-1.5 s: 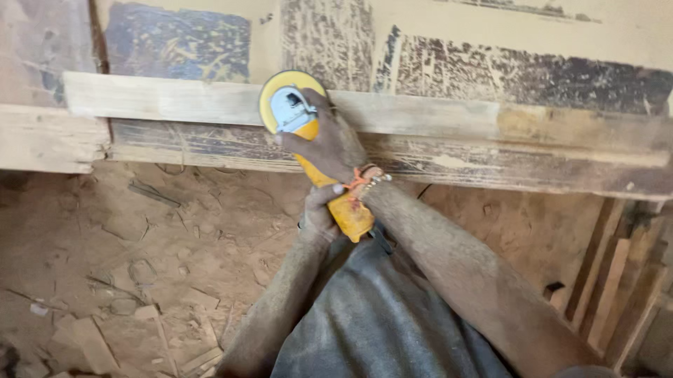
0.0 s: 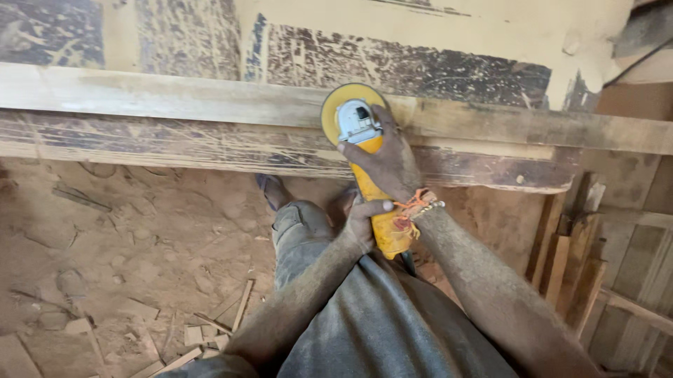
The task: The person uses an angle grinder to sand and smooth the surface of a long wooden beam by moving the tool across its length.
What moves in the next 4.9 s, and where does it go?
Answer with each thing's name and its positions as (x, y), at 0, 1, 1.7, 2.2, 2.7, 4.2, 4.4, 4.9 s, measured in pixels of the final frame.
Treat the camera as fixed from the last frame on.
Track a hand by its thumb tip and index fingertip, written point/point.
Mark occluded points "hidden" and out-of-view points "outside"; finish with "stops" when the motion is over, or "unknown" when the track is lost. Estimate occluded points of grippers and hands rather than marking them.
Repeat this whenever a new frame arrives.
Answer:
yellow angle grinder: (371, 168) (368, 170) (320, 175) (415, 181) (472, 163) (338, 155) (369, 154) (437, 155)
left hand: (388, 206)/(395, 182) (388, 207)/(396, 195) (344, 211)/(351, 190) (430, 222)/(434, 212) (480, 200)/(485, 196) (363, 187)/(365, 178) (391, 189)/(394, 182) (450, 189)/(454, 184)
right hand: (342, 147)/(377, 106) (348, 152)/(374, 115) (287, 158)/(315, 115) (401, 158)/(435, 127) (463, 127)/(486, 96) (305, 129)/(315, 87) (341, 128)/(353, 87) (422, 123)/(439, 88)

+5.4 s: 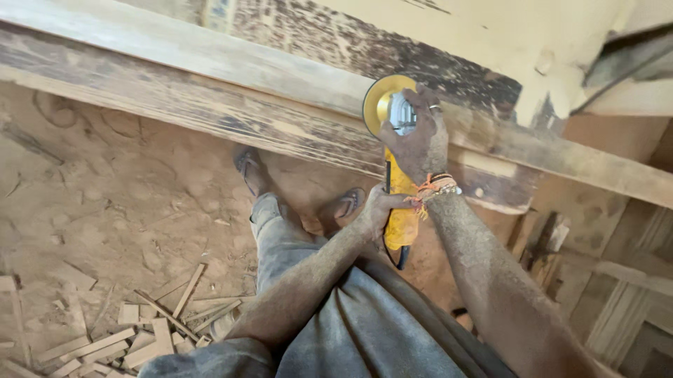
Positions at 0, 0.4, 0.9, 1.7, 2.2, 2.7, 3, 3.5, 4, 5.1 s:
yellow angle grinder: (400, 161) (298, 141) (119, 111) (62, 149) (24, 131) (84, 140) (132, 141) (204, 168) (328, 207) (439, 205)
long wooden beam: (352, 94) (352, 94) (352, 94) (393, 112) (347, 93) (398, 162) stops
left hand: (415, 202)/(417, 193) (324, 180)/(327, 171) (172, 147)/(180, 133) (104, 184)/(111, 158) (77, 165)/(92, 139) (129, 188)/(144, 163) (171, 186)/(183, 163) (229, 211)/(243, 189) (337, 250)/(351, 230) (440, 243)/(444, 239)
right hand: (386, 126)/(407, 93) (271, 110)/(284, 70) (43, 83)/(38, 29) (378, 170)/(396, 136) (278, 115)/(288, 75) (118, 133)/(148, 75) (64, 125)/(113, 77) (154, 145)/(210, 102) (304, 186)/(343, 152) (442, 173)/(469, 153)

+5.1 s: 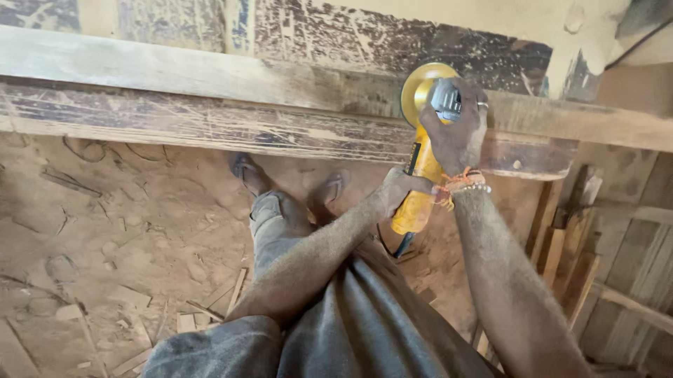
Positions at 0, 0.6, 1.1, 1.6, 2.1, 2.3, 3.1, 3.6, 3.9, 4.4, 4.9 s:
yellow angle grinder: (429, 147) (314, 115) (190, 108) (127, 121) (252, 126) (293, 131) (368, 141) (425, 160) (452, 164) (398, 163) (293, 146)
left hand: (434, 188)/(440, 184) (332, 157)/(341, 148) (224, 150)/(238, 141) (166, 162)/(178, 148) (270, 170)/(280, 164) (307, 177)/(316, 174) (368, 181)/(377, 185) (423, 197)/(424, 197) (452, 202)/(455, 200) (402, 204)/(407, 199) (311, 183)/(325, 170)
right hand: (428, 111)/(455, 83) (297, 78)/(311, 41) (152, 74)/(157, 27) (66, 93)/(62, 41) (217, 88)/(229, 46) (269, 95)/(285, 57) (357, 103)/(377, 70) (426, 123)/(448, 96) (460, 126)/(486, 102) (397, 132)/(434, 109) (259, 119)/(298, 76)

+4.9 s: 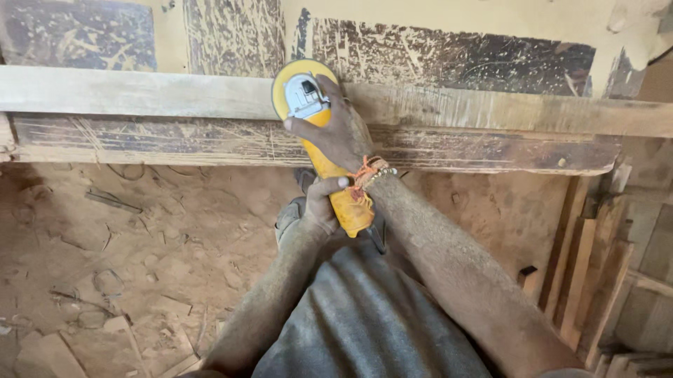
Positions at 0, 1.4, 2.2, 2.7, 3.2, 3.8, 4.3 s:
yellow angle grinder: (323, 147) (476, 142) (531, 139) (487, 160) (354, 158) (375, 160) (426, 164)
left hand: (344, 181)/(356, 167) (484, 182)/(492, 167) (539, 180)/(544, 175) (503, 204)/(505, 197) (373, 196)/(385, 176) (393, 196)/(404, 176) (442, 201)/(452, 180)
right hand: (289, 124)/(321, 78) (462, 110)/(493, 70) (527, 102)/(567, 70) (478, 133)/(511, 98) (325, 137)/(359, 91) (342, 139)/(376, 94) (399, 142)/(430, 98)

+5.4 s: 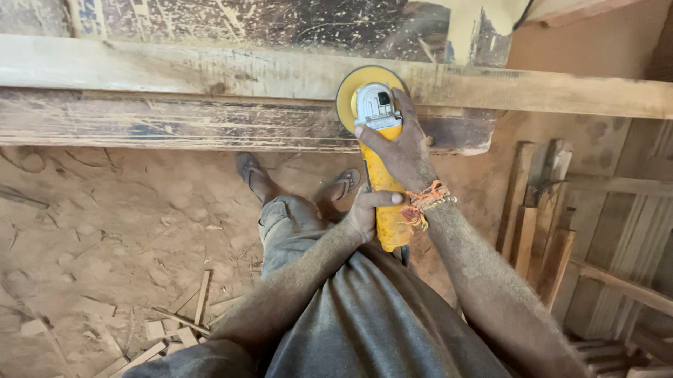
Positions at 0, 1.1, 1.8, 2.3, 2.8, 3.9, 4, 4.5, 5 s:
yellow angle grinder: (383, 156) (412, 131) (335, 121) (287, 118) (232, 121) (333, 137) (337, 138) (348, 139) (374, 137)
left hand: (396, 199)/(406, 184) (424, 173)/(429, 171) (354, 161)/(363, 155) (309, 158)/(319, 154) (255, 159)/(265, 151) (344, 178)/(350, 174) (345, 179)/(351, 175) (355, 179)/(359, 175) (382, 177)/(385, 172)
right hand: (360, 130)/(391, 90) (401, 90)/(422, 53) (317, 81)/(325, 42) (258, 78)/(269, 41) (186, 81)/(196, 45) (318, 97)/(334, 66) (322, 99)/(337, 68) (332, 98)/(346, 66) (360, 98)/(375, 67)

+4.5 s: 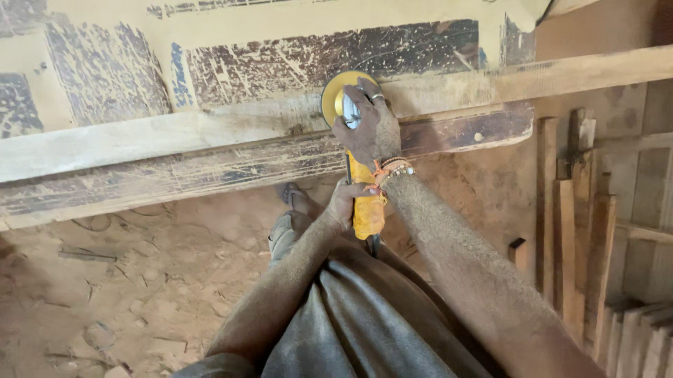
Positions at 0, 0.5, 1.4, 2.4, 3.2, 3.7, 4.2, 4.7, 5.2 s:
yellow angle grinder: (361, 153) (385, 147) (430, 138) (414, 145) (291, 154) (210, 175) (318, 156) (381, 157) (414, 148)
left hand: (374, 190)/(377, 184) (399, 184)/(402, 178) (440, 176)/(442, 172) (428, 181)/(430, 177) (317, 186)/(323, 176) (238, 209)/(244, 190) (339, 190)/(344, 184) (394, 193)/(398, 185) (423, 185)/(427, 183)
right hand: (340, 119)/(348, 87) (366, 114)/(375, 82) (420, 99)/(432, 70) (401, 108)/(411, 78) (255, 129)/(253, 95) (158, 161)/(147, 127) (286, 126)/(291, 93) (363, 122)/(371, 91) (400, 111)/(412, 81)

